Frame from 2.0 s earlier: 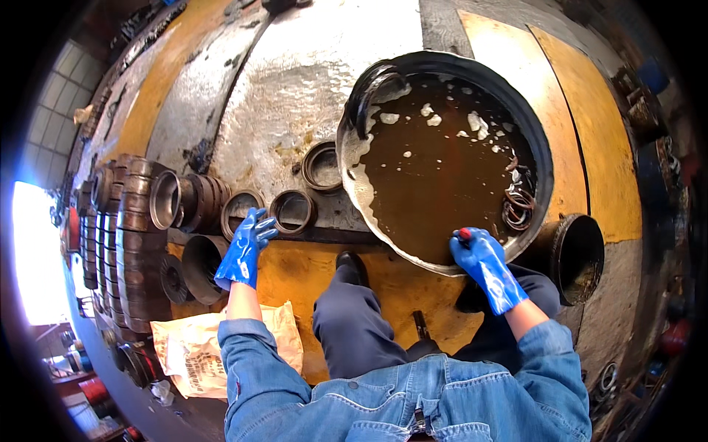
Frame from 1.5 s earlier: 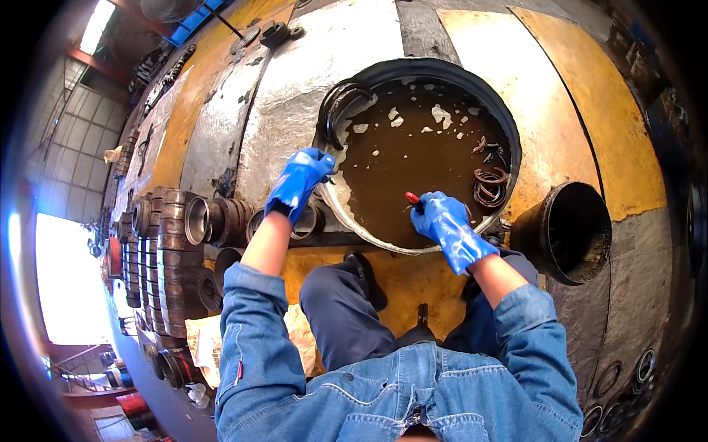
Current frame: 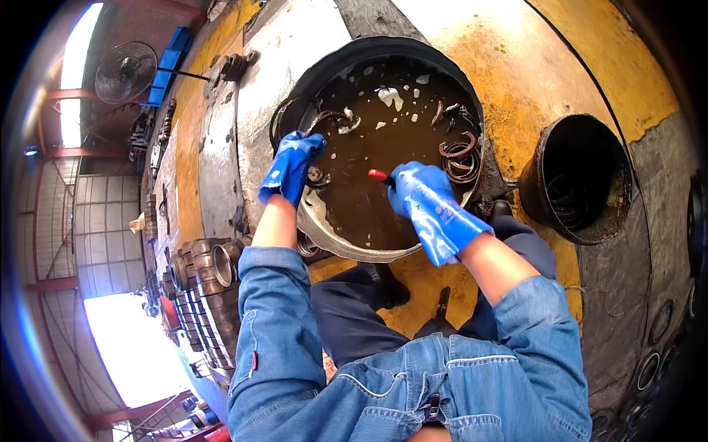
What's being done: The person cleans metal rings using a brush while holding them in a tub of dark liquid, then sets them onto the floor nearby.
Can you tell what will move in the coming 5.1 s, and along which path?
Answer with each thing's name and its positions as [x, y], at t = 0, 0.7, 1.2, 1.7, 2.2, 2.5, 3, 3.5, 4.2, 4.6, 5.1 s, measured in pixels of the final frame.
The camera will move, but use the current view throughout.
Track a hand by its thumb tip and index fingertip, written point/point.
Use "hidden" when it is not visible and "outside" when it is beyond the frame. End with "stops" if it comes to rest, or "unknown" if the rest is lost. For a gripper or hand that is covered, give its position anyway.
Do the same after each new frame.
brush with red-tipped black handle: [387, 179] [423, 164] [392, 153] [396, 136] [369, 145] [351, 216] [389, 228] [355, 190] [374, 195] [392, 176] [378, 191]
bunch of curved metal half-rings: [315, 130] [352, 177] [345, 187] [343, 183] [346, 189] stops
left hand: [321, 136]/[319, 140] [352, 185]/[355, 184] [337, 187]/[353, 182] [348, 192]/[351, 184] [325, 169]/[352, 174] [319, 172]/[346, 174] [326, 172]/[349, 176] [315, 172]/[349, 176] [326, 170]/[353, 173] [345, 178]/[355, 176] [339, 182]/[354, 179]
right hand: [396, 191]/[400, 187] [428, 187]/[440, 187] [386, 152]/[394, 160] [382, 138]/[385, 151] [357, 150]/[360, 155] [341, 216]/[336, 209] [390, 236]/[390, 231] [342, 201]/[342, 195] [368, 185]/[360, 180] [394, 188]/[400, 180] [368, 186]/[368, 192]

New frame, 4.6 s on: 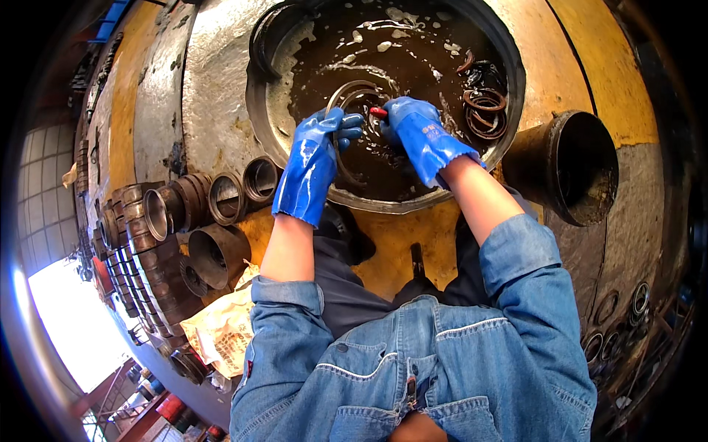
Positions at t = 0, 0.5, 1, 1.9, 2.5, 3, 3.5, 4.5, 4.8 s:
brush with red-tipped black handle: [385, 117] [372, 130] [380, 139] [434, 78] [423, 68] [395, 77] [413, 79] [369, 139] [377, 125]
left hand: [338, 108]/[345, 109] [333, 111]/[346, 112] [339, 112]/[347, 114] [358, 130]/[362, 119] [361, 136]/[361, 128] [332, 120]/[342, 120] [342, 123]/[346, 121] [338, 123]/[347, 124] [347, 120]/[353, 124]
right hand: [386, 130]/[392, 123] [361, 122]/[358, 130] [371, 146]/[382, 159] [424, 69]/[425, 87] [415, 63]/[408, 72] [369, 82]/[372, 90] [397, 84]/[407, 90] [364, 157]/[375, 163] [365, 114]/[359, 121]

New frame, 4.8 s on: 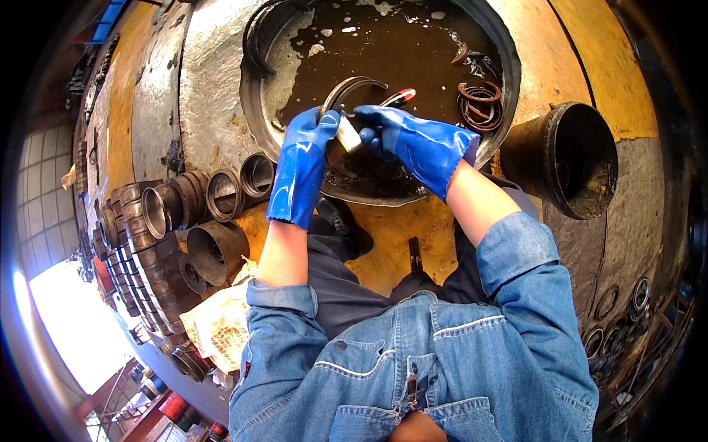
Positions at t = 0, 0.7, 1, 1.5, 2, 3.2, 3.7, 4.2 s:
brush with red-tipped black handle: [371, 118] [359, 147] [419, 91] [371, 76] [412, 87] [369, 101] [359, 120] [350, 150]
bunch of curved metal half-rings: [330, 113] [363, 115] [349, 91] [327, 114] [326, 106] [329, 109] [331, 111] [325, 130]
left hand: [339, 113]/[345, 118] [361, 87]/[369, 95] [345, 100]/[363, 101] [340, 117]/[345, 114] [332, 112]/[335, 107] [338, 114]/[340, 111] [338, 116]/[340, 114] [322, 91]/[343, 99]
right hand: [358, 107]/[353, 114] [364, 165]/[371, 157] [408, 97]/[418, 98] [352, 84]/[356, 91] [406, 93]/[416, 99] [384, 107]/[379, 98] [358, 142]/[366, 141] [351, 177]/[351, 165]

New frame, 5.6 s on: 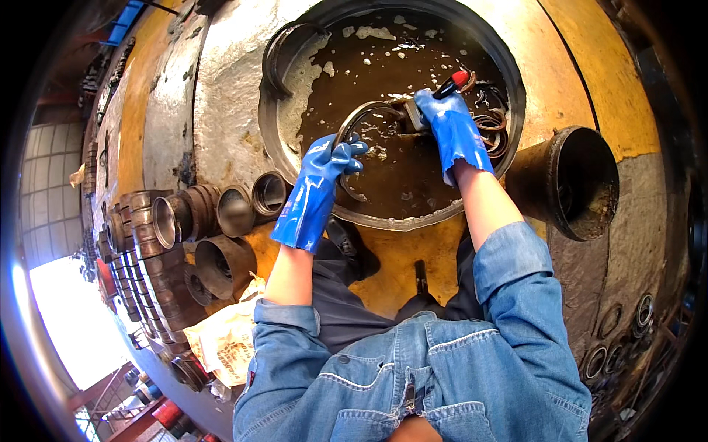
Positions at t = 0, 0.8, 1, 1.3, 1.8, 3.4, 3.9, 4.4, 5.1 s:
brush with red-tipped black handle: [431, 99] [401, 87] [364, 113] [364, 117] [374, 108] [412, 119] [412, 123] [388, 104] [417, 97]
bunch of curved metal half-rings: [342, 136] [339, 137] [338, 145] [338, 151] [338, 146] [376, 130] [339, 139] [353, 148] [338, 138]
left hand: [350, 144]/[352, 139] [352, 150]/[353, 138] [356, 146]/[360, 138] [355, 148]/[360, 138] [352, 143]/[352, 134] [384, 159]/[395, 158] [333, 141]/[346, 137] [368, 157]/[369, 141] [342, 146]/[346, 137]
right hand: [421, 94]/[423, 107] [383, 88]/[386, 102] [350, 117]/[352, 120] [352, 125]/[353, 128] [363, 109]/[366, 116] [414, 103]/[411, 107] [402, 130]/[412, 134] [369, 103]/[373, 116] [407, 103]/[411, 113]

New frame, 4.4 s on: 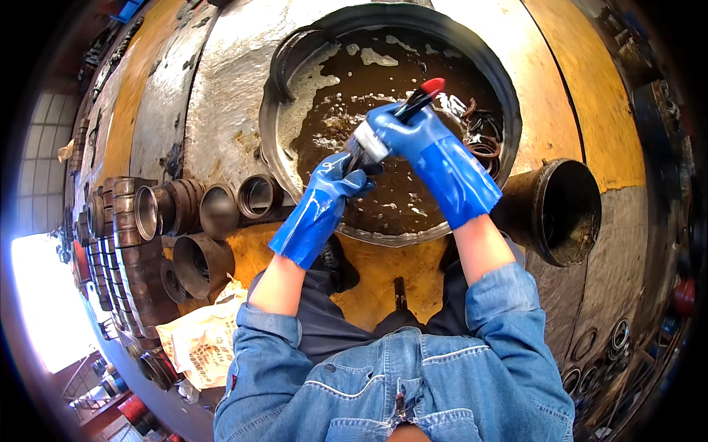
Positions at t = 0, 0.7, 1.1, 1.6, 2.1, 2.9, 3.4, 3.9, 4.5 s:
brush with red-tipped black handle: [393, 122] [419, 118] [424, 121] [377, 141] [373, 161] [447, 106] [391, 136] [398, 142] [384, 157]
bunch of curved metal half-rings: [352, 160] [337, 148] [354, 139] [348, 128] [339, 127] [350, 136] [358, 151] [330, 155] [356, 162]
left hand: [366, 171]/[367, 155] [341, 157]/[345, 149] [352, 151]/[359, 147] [342, 140]/[352, 133] [329, 130]/[345, 131] [344, 161]/[342, 152] [359, 139]/[362, 131] [319, 135]/[347, 139] [362, 147]/[376, 145]
right hand: [375, 119]/[376, 131] [408, 122]/[411, 133] [409, 122]/[411, 132] [382, 142]/[374, 127] [359, 160]/[355, 164] [428, 106]/[418, 117] [395, 150]/[395, 150] [383, 163]/[385, 171] [393, 188]/[397, 173]

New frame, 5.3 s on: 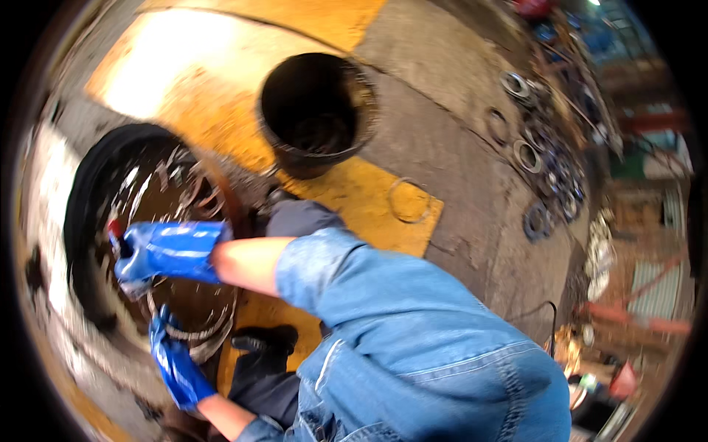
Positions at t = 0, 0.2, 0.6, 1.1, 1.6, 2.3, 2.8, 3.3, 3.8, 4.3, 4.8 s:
brush with red-tipped black handle: [124, 254] [134, 294] [153, 235] [138, 281] [208, 320] [171, 263] [227, 322] [152, 248] [166, 213] [173, 194] [142, 262]
bunch of curved metal half-rings: [157, 315] [174, 328] [168, 310] [177, 307] [174, 311] [177, 310] [178, 304] [173, 313] [158, 315] [139, 274] [157, 316]
left hand: [157, 324]/[157, 308] [176, 330]/[172, 313] [166, 311]/[165, 295] [146, 302]/[160, 286] [175, 313]/[174, 298] [153, 307]/[161, 291] [143, 299]/[163, 283] [160, 303]/[160, 285] [157, 313]/[159, 294] [157, 276]/[159, 261] [160, 313]/[161, 301]
right hand: [127, 273]/[135, 279] [141, 315]/[150, 311] [147, 246]/[156, 254] [135, 286]/[147, 281] [204, 332]/[196, 333] [167, 284]/[173, 279] [222, 327]/[219, 323] [146, 261]/[161, 257] [159, 227]/[173, 232] [166, 212]/[177, 210] [130, 280]/[141, 286]

